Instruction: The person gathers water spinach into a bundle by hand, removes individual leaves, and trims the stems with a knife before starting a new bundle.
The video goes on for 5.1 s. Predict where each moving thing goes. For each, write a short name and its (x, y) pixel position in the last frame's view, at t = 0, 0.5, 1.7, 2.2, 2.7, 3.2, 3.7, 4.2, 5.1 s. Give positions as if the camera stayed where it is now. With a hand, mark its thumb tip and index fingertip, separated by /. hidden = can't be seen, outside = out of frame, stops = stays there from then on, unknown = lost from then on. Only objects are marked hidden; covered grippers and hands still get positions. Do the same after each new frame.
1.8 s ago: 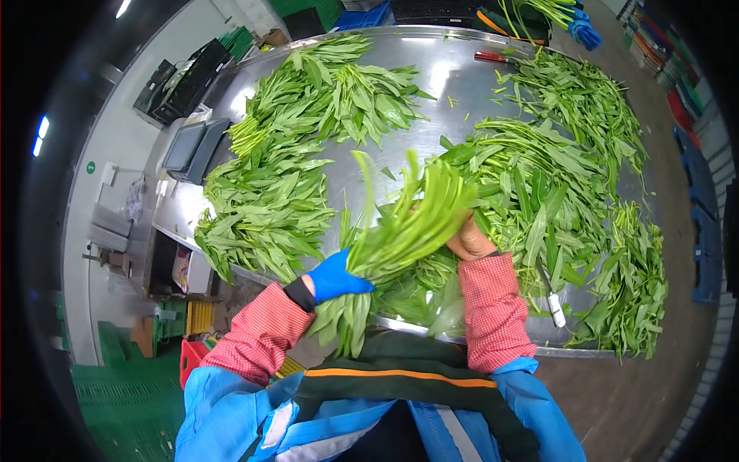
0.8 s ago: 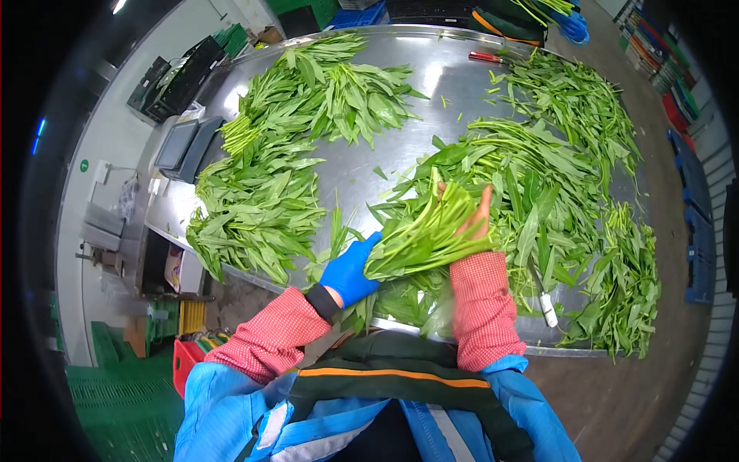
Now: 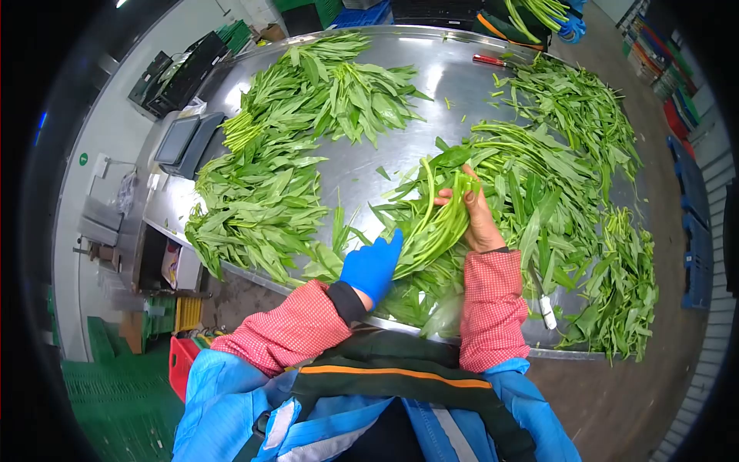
bunch of water spinach: (404, 245) (408, 248) (459, 193) (392, 219) (405, 234) (399, 238) (387, 209) (384, 225) (389, 238)
left hand: (389, 274)/(396, 235) (390, 275)/(393, 242) (376, 239)/(385, 222) (365, 243)/(389, 253) (390, 295)/(408, 278) (386, 303)/(392, 297) (357, 260)/(367, 255) (371, 264)/(379, 261) (390, 298)/(401, 290)
right hand: (471, 193)/(463, 169) (478, 207)/(453, 166) (541, 118)/(545, 84) (380, 287)/(359, 273) (418, 283)/(413, 282) (407, 300)/(404, 299) (452, 260)/(449, 256) (388, 286)/(389, 284) (410, 276)/(400, 282)

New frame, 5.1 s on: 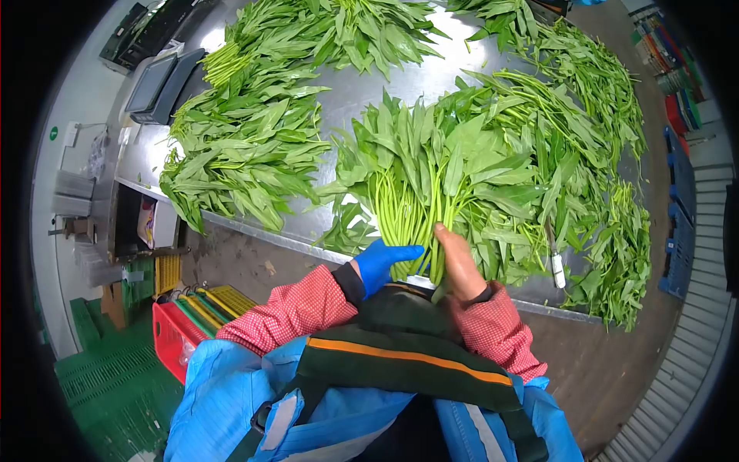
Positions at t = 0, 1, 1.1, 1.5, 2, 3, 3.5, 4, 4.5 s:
left hand: (418, 249)/(425, 239) (416, 245)/(424, 234) (416, 245)/(420, 233) (419, 244)/(420, 229) (412, 242)/(419, 231) (407, 227)/(411, 218) (418, 240)/(421, 228) (405, 224)/(413, 218) (412, 233)/(418, 222)
right hand: (440, 224)/(424, 230) (449, 229)/(445, 229) (450, 228)/(446, 228) (456, 223)/(459, 218) (441, 235)/(442, 239) (470, 218)/(465, 221) (431, 208)/(435, 215) (417, 241)/(418, 236) (431, 203)/(433, 212)

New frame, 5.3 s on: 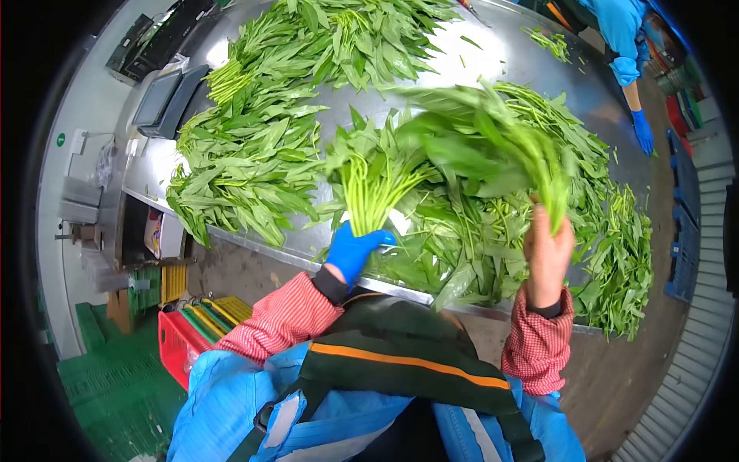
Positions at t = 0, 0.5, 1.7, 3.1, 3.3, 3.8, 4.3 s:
bunch of water spinach: (404, 162) (410, 185) (372, 136) (339, 85) (348, 98) stops
left hand: (381, 230)/(385, 222) (408, 263)/(412, 246) (394, 203)/(395, 190) (318, 192)/(327, 183) (337, 193)/(346, 183) (445, 207)/(448, 200) (472, 219)/(474, 215)
right hand: (536, 205)/(533, 208) (428, 237)/(420, 250) (441, 313)/(446, 291) (296, 86)/(293, 57) (326, 103)/(327, 68) (542, 154)/(558, 115) (569, 129)/(560, 108)

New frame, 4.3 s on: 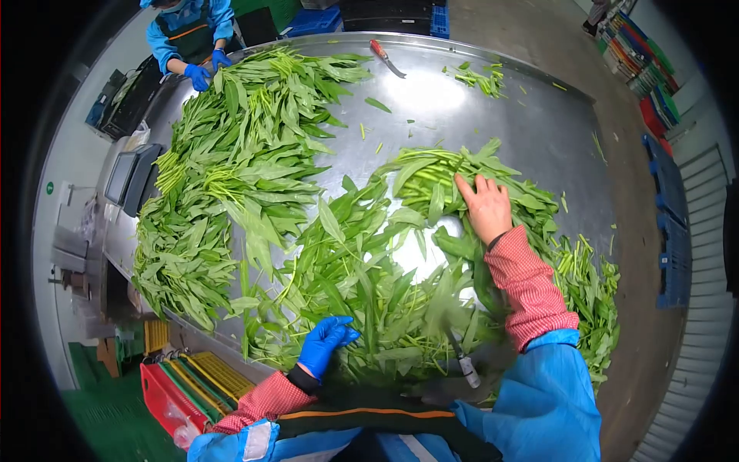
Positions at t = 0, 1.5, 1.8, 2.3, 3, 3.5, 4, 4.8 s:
bunch of water spinach: (473, 199) (481, 206) (479, 222) (520, 191) (422, 250) (400, 262) (405, 279) (406, 264)
left hand: (342, 327)/(349, 320) (406, 303)/(413, 292) (420, 302)/(428, 293) (461, 273)/(464, 237) (375, 245)/(416, 226) (397, 266)/(419, 235) (353, 238)/(385, 214) (353, 242)/(380, 226)
right hand: (478, 198)/(463, 174) (497, 180)/(506, 166) (468, 235)/(478, 186) (543, 187)/(546, 156) (400, 310)/(434, 260) (447, 297)/(479, 264) (545, 213)/(550, 204) (498, 265)/(494, 268)

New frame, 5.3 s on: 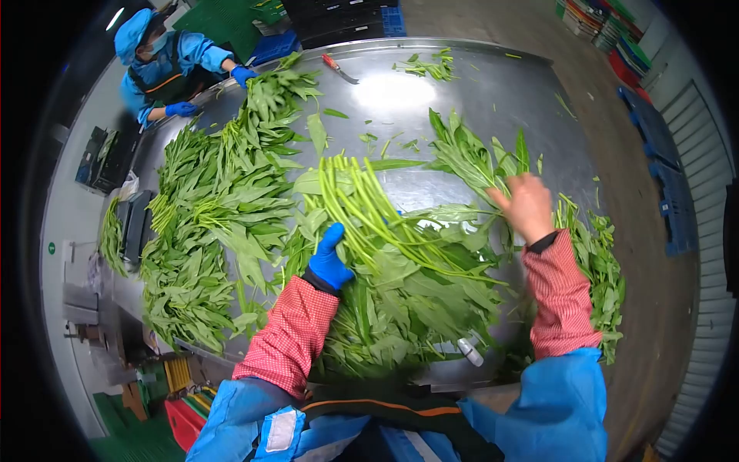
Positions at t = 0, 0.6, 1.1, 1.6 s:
bunch of water spinach: (387, 248) (391, 240) (383, 246) (368, 217)
left hand: (335, 226)/(360, 211) (381, 221)/(392, 204) (348, 213)/(364, 200) (372, 216)/(386, 202)
right hand: (492, 191)/(512, 187) (426, 188)/(428, 166) (485, 164)/(489, 146) (387, 238)/(387, 210)

